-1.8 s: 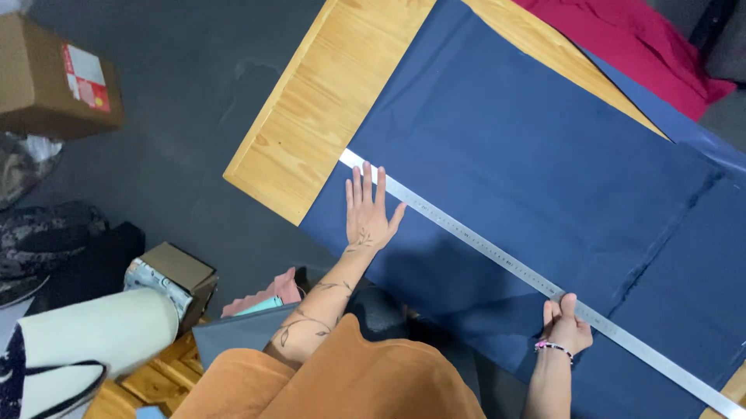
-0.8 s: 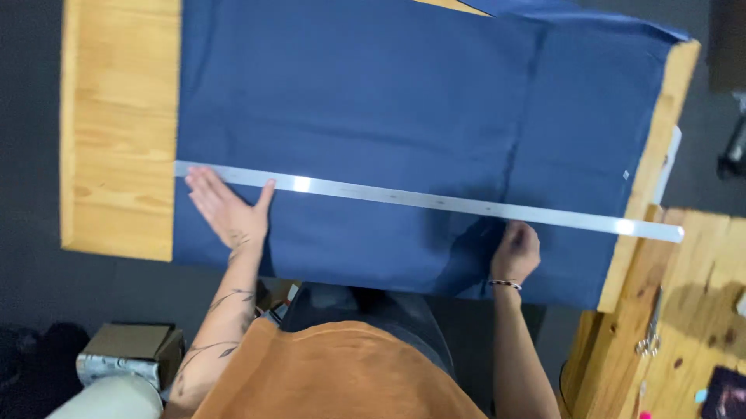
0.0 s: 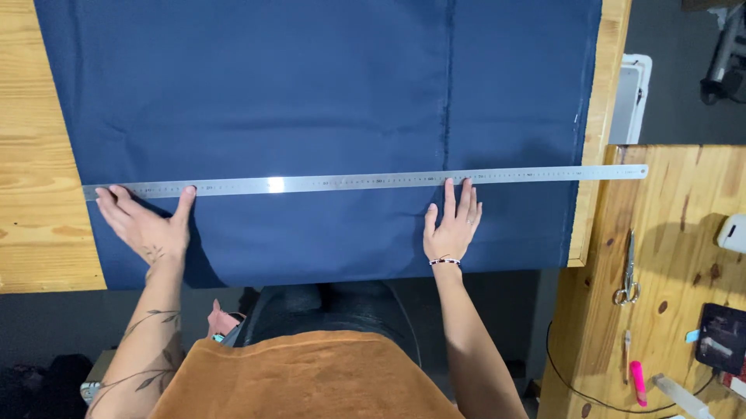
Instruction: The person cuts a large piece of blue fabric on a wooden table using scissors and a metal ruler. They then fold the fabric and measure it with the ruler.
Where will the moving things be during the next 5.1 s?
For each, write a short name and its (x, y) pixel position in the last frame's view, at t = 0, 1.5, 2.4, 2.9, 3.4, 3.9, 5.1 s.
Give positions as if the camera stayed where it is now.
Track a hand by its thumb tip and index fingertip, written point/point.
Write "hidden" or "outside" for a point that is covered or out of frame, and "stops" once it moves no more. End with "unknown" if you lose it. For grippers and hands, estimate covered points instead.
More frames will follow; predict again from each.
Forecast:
long metal ruler: (381, 180) (370, 198) (377, 189) (387, 179) stops
left hand: (190, 189)/(111, 187) (159, 207)/(141, 201) (169, 203)/(97, 196) (193, 189)/(113, 192) (193, 187)/(118, 188) (184, 188)/(117, 185) (183, 191)/(115, 189)

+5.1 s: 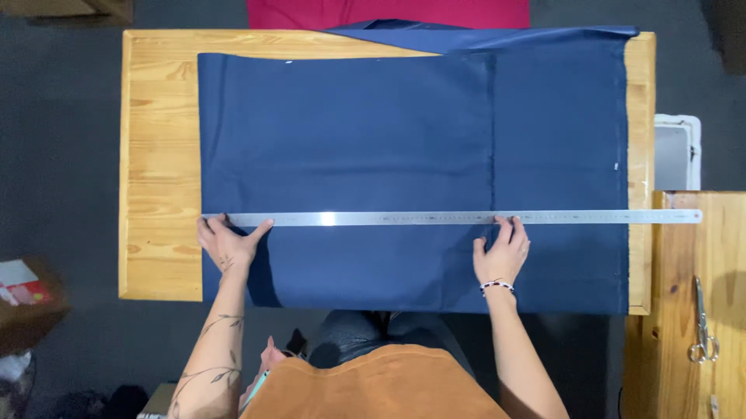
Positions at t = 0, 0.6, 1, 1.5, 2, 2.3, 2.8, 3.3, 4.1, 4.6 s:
left hand: (270, 222)/(222, 218) (349, 235)/(328, 214) (356, 239)/(340, 219) (356, 245)/(344, 226) (356, 251)/(348, 234) (364, 255)/(357, 238) (369, 258)/(363, 240) (369, 259)/(364, 242) (405, 264)/(389, 271) (421, 267)/(405, 271)
right hand: (483, 242)/(497, 219) (456, 229)/(462, 215) (458, 235)/(458, 230) (445, 237)/(444, 234) (445, 240)/(443, 237) (448, 242)/(446, 239) (445, 243)/(443, 239) (446, 245)/(443, 240) (472, 258)/(472, 256) (580, 303)/(556, 326)

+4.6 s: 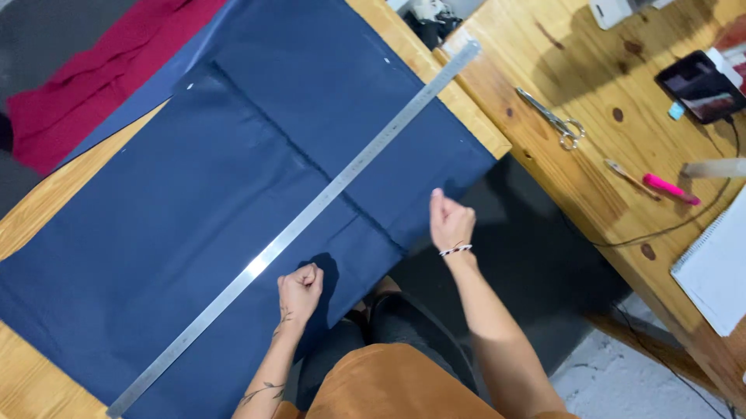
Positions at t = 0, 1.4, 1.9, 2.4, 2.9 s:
thin marking pencil: (632, 179) hidden (437, 157) (360, 189) (359, 186)
left hand: (316, 269)/(301, 288) (345, 261)/(332, 276) (330, 277)/(323, 292) (313, 303)/(307, 318) (296, 314)/(290, 329)
right hand: (438, 191)/(442, 222) (666, 151)/(669, 144) (423, 159)/(418, 154) (345, 195)/(329, 197) (352, 198)/(338, 200)

